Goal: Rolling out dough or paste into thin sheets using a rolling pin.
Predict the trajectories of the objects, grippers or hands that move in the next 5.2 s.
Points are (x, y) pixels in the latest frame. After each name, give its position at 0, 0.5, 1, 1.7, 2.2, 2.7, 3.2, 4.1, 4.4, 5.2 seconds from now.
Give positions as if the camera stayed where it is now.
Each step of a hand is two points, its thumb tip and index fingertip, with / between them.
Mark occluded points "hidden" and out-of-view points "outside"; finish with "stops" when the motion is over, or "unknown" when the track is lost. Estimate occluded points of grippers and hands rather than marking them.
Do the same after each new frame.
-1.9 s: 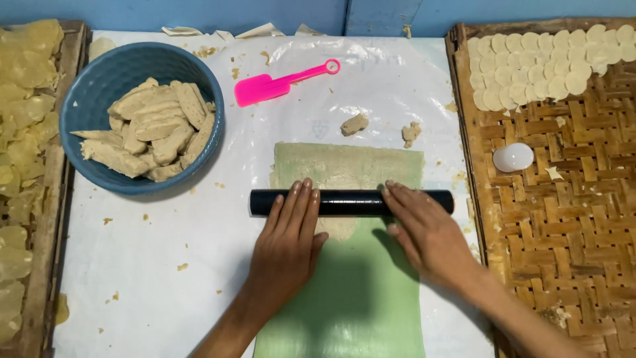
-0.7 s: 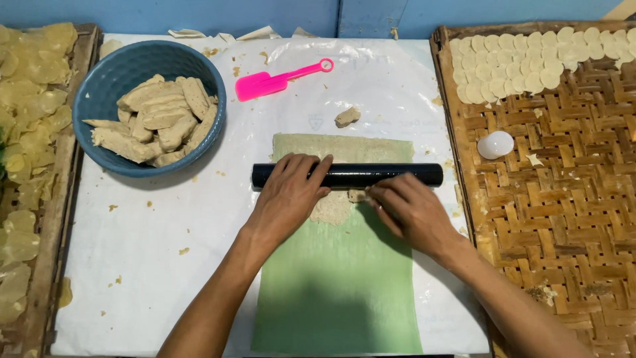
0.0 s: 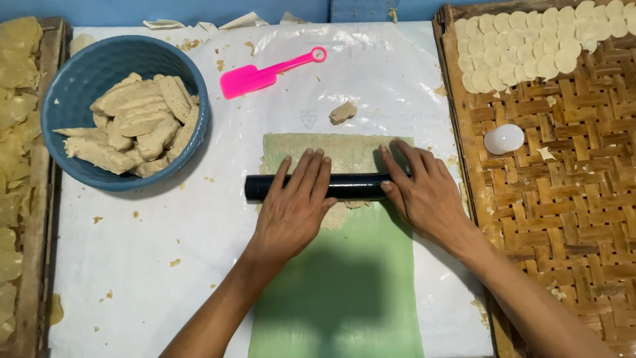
black rolling pin: (343, 186) (346, 186) (349, 187) (348, 221) (348, 225) (349, 216) (351, 187) (350, 238) (353, 257) (357, 227)
green plastic sheet with flattened dough: (338, 247) (338, 247) (338, 247) (338, 247) (338, 247) (338, 247) (338, 247) (338, 247) (338, 247) (340, 231)
left hand: (338, 197)/(330, 158) (346, 195)/(329, 152) (341, 162)/(320, 125) (325, 223)/(332, 207) (327, 230)/(334, 205) (351, 224)/(326, 177) (348, 154)/(321, 118) (343, 225)/(322, 186) (337, 280)/(327, 239) (314, 236)/(338, 206)
right hand: (383, 179)/(380, 148) (387, 178)/(388, 141) (382, 165)/(393, 129) (399, 232)/(400, 203) (398, 238)/(393, 207) (395, 218)/(397, 176) (400, 155)/(406, 122) (390, 230)/(399, 190) (394, 293)/(406, 247) (404, 319)/(396, 282)

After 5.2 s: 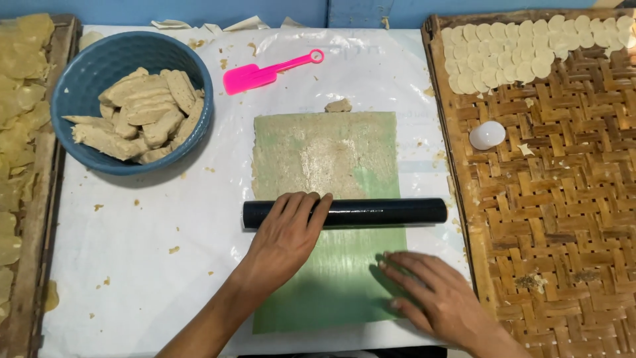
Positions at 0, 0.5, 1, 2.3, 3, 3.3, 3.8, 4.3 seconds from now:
black rolling pin: (345, 213) (331, 179) (332, 180) (335, 133) (334, 143) (338, 172) (337, 179) (342, 180)
left hand: (303, 222)/(327, 193) (329, 159)/(306, 127) (331, 155)/(303, 119) (333, 125)/(305, 88) (332, 145)/(307, 107) (334, 198)/(310, 160) (320, 160)/(298, 124) (324, 159)/(306, 123)
right hand: (388, 301)/(381, 266) (358, 148)/(359, 119) (358, 149)/(367, 114) (358, 111)/(362, 80) (357, 127)/(363, 93) (364, 179)/(361, 151) (350, 163)/(358, 128) (354, 107)/(358, 94)

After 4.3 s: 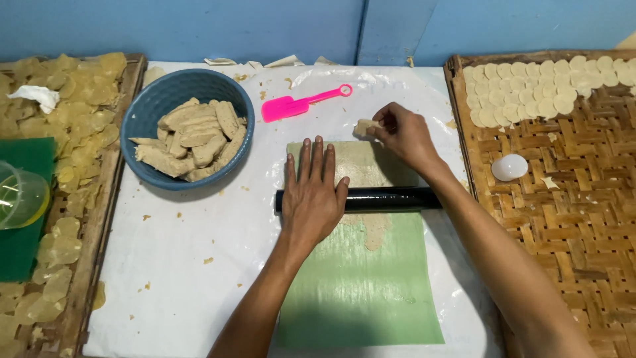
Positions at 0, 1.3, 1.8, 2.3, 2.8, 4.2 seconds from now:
black rolling pin: (364, 200) (364, 233) (365, 194) (365, 190) (366, 183) (363, 198)
small lump of dough: (366, 128) (376, 206) stops
left hand: (347, 180)/(331, 148) (358, 244)/(358, 214) (361, 202)/(365, 177) (369, 183)/(355, 157) (372, 160)/(359, 135) (367, 195)/(352, 163)
right hand: (375, 137)/(378, 126) (407, 211)/(407, 201) (393, 196)/(394, 171) (393, 171)/(397, 151) (399, 149)/(400, 130) (393, 190)/(401, 161)

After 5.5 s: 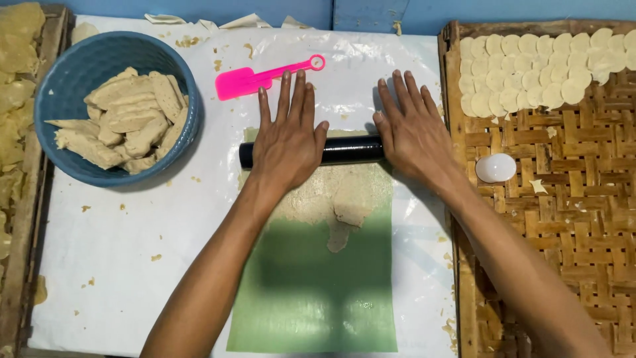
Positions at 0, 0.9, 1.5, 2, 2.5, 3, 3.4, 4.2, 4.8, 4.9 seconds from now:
black rolling pin: (340, 150) (349, 177) (353, 200) (352, 206) (353, 230) (360, 209) (359, 184) (363, 198) (364, 204) (367, 207)
left hand: (324, 123)/(306, 86) (347, 176)/(325, 138) (335, 216)/(334, 179) (336, 218)/(336, 187) (332, 274)/(337, 238) (336, 226)/(337, 194) (338, 150)/(319, 116) (340, 214)/(335, 174) (346, 174)/(327, 141) (341, 176)/(320, 142)
right hand: (377, 115)/(383, 82) (378, 136)/(397, 105) (393, 196)/(391, 167) (383, 183)/(386, 153) (389, 246)/(396, 204) (402, 180)/(401, 169) (381, 152)/(394, 122) (396, 184)/(404, 156) (380, 160)/(399, 125) (383, 168)/(399, 132)

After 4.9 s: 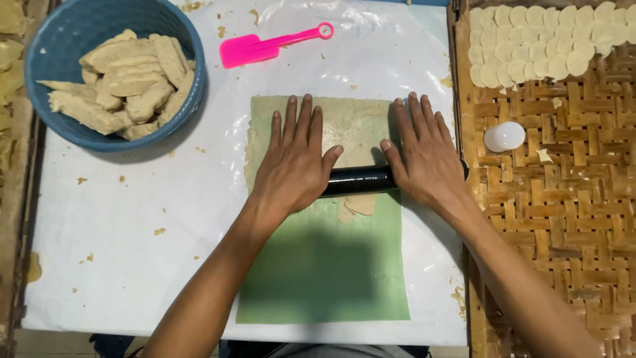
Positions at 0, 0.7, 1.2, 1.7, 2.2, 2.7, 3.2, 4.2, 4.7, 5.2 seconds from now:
black rolling pin: (365, 180) (364, 212) (368, 176) (368, 166) (366, 173) (364, 192) (361, 212) (366, 222) (363, 207) (357, 192)
left hand: (340, 147)/(317, 113) (329, 222)/(333, 190) (356, 152)/(326, 109) (344, 120)/(317, 77) (337, 140)/(320, 96) (347, 182)/(325, 145) (341, 214)/(321, 173) (342, 247)/(331, 204) (321, 208)/(339, 191) (335, 139)/(310, 101)
right hand: (381, 140)/(397, 104) (409, 224)/(398, 191) (395, 144)/(404, 110) (393, 116)/(414, 90) (400, 128)/(415, 99) (401, 170)/(404, 140) (391, 210)/(400, 172) (405, 239)/(415, 202) (413, 226)/(421, 191) (388, 148)/(408, 116)

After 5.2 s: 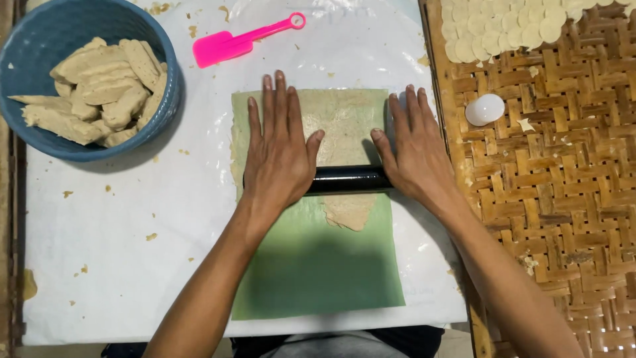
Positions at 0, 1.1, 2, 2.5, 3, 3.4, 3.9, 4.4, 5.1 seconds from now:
black rolling pin: (348, 179) (362, 230) (346, 140) (351, 186) (356, 216) (355, 233) (345, 172) (343, 200) (352, 244)
green plastic sheet with flattened dough: (314, 201) (322, 196) (313, 152) stops
left hand: (321, 128)/(294, 92) (319, 237)/(332, 213) (324, 99)/(302, 70) (334, 201)/(318, 159) (328, 260)/(325, 219) (326, 244)/(327, 214) (342, 156)/(328, 124) (349, 203)/(329, 159) (346, 285)/(337, 252)
right hand: (375, 132)/(393, 99) (380, 307)/(360, 274) (355, 103)/(370, 71) (369, 199)/(377, 158) (388, 251)/(384, 219) (379, 254)/(383, 218) (367, 172)/(371, 144) (365, 196)/(375, 155) (388, 278)/(398, 244)

